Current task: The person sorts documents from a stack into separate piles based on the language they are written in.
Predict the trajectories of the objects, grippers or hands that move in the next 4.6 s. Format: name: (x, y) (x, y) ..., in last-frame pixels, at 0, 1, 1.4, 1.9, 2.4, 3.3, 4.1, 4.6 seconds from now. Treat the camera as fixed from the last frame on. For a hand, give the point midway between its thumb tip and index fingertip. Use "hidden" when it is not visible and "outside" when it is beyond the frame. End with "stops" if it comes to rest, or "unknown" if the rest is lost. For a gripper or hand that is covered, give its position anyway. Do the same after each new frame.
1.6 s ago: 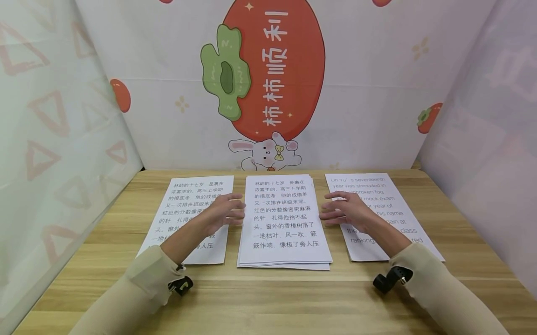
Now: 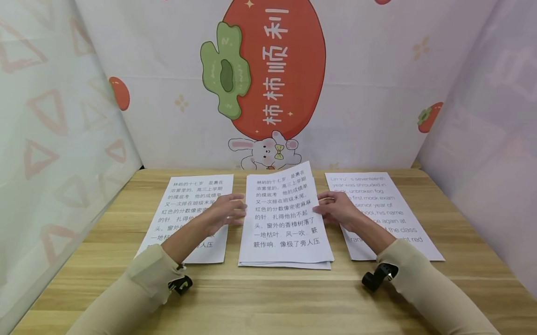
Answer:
white sheet with Chinese text: (284, 212) (285, 206) (284, 209) (285, 212) (285, 214) (276, 215) (261, 211) (246, 207)
left hand: (243, 203) (242, 199) (244, 200) (245, 199) (245, 199) (237, 198) (223, 194) (207, 188)
right hand: (315, 205) (318, 205) (319, 205) (320, 205) (321, 208) (312, 203) (297, 196) (283, 194)

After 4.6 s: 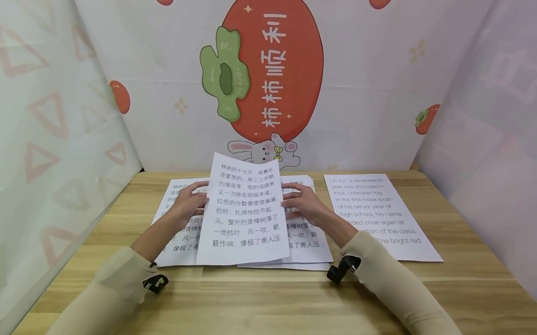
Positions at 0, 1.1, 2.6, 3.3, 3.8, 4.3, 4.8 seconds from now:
white sheet with Chinese text: (245, 208) (213, 209) (190, 217) stops
left hand: (207, 189) (177, 192) (153, 202) (158, 203) (161, 199) (199, 194) (226, 202)
right hand: (282, 195) (252, 202) (229, 204) (232, 203) (237, 205) (262, 203) (290, 205)

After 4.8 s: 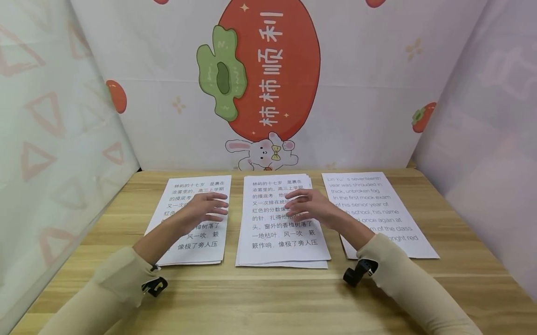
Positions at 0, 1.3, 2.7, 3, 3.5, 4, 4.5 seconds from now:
left hand: (224, 202) (240, 207) stops
right hand: (288, 204) (325, 200) (324, 202) (324, 203) (321, 205) (313, 208) (315, 205)

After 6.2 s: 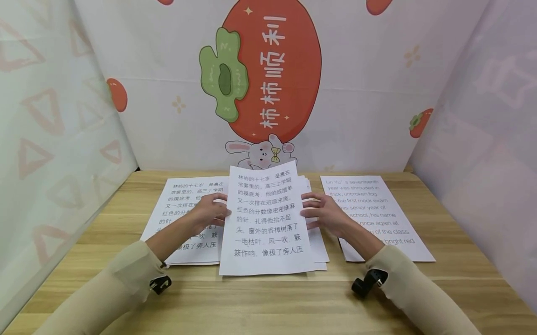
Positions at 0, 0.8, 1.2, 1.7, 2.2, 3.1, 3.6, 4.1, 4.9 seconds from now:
white sheet with Chinese text: (265, 218) (243, 218) (234, 216) (221, 218) (208, 218) (192, 216) stops
left hand: (230, 207) (209, 205) (200, 200) (189, 200) (173, 201) (157, 201) (151, 199) (146, 198) (178, 193)
right hand: (301, 206) (279, 203) (269, 200) (256, 199) (243, 202) (230, 204) (229, 202) (227, 202) (257, 197)

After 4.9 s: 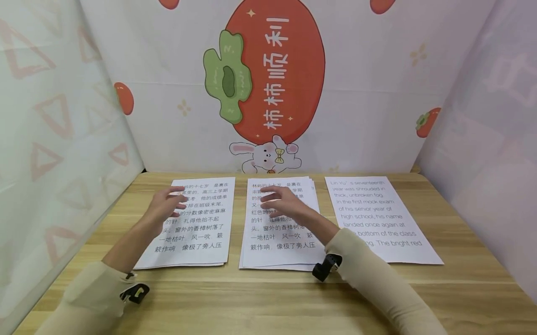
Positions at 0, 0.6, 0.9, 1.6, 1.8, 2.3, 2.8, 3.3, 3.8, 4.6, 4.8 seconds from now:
white sheet with Chinese text: (284, 218) (284, 218) (284, 218) (284, 218) (282, 220) (286, 221) (287, 221) (287, 222) (285, 222) (266, 217) (259, 215)
left hand: (183, 194) (233, 193) (242, 193) (244, 197) (245, 197) (246, 198) (251, 204) (252, 203) (251, 203) (233, 198) (227, 197)
right hand: (260, 199) (310, 194) (319, 194) (321, 196) (321, 195) (324, 194) (320, 198) (317, 200) (316, 198) (297, 193) (292, 192)

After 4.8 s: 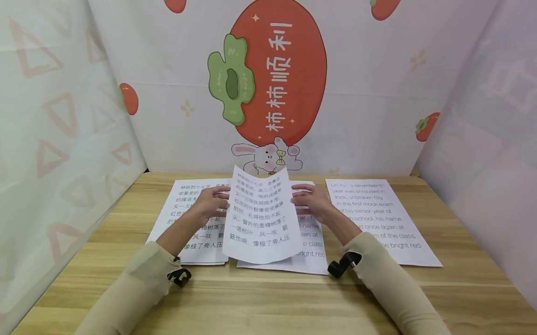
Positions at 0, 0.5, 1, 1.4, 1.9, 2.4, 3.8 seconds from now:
white sheet with Chinese text: (261, 215) (247, 213) (236, 211) (226, 210) (216, 214) (209, 212) (197, 218)
left hand: (229, 197) (212, 197) (199, 195) (190, 195) (181, 196) (172, 196) (160, 200)
right hand: (293, 193) (280, 193) (271, 195) (264, 196) (256, 197) (249, 199) (240, 203)

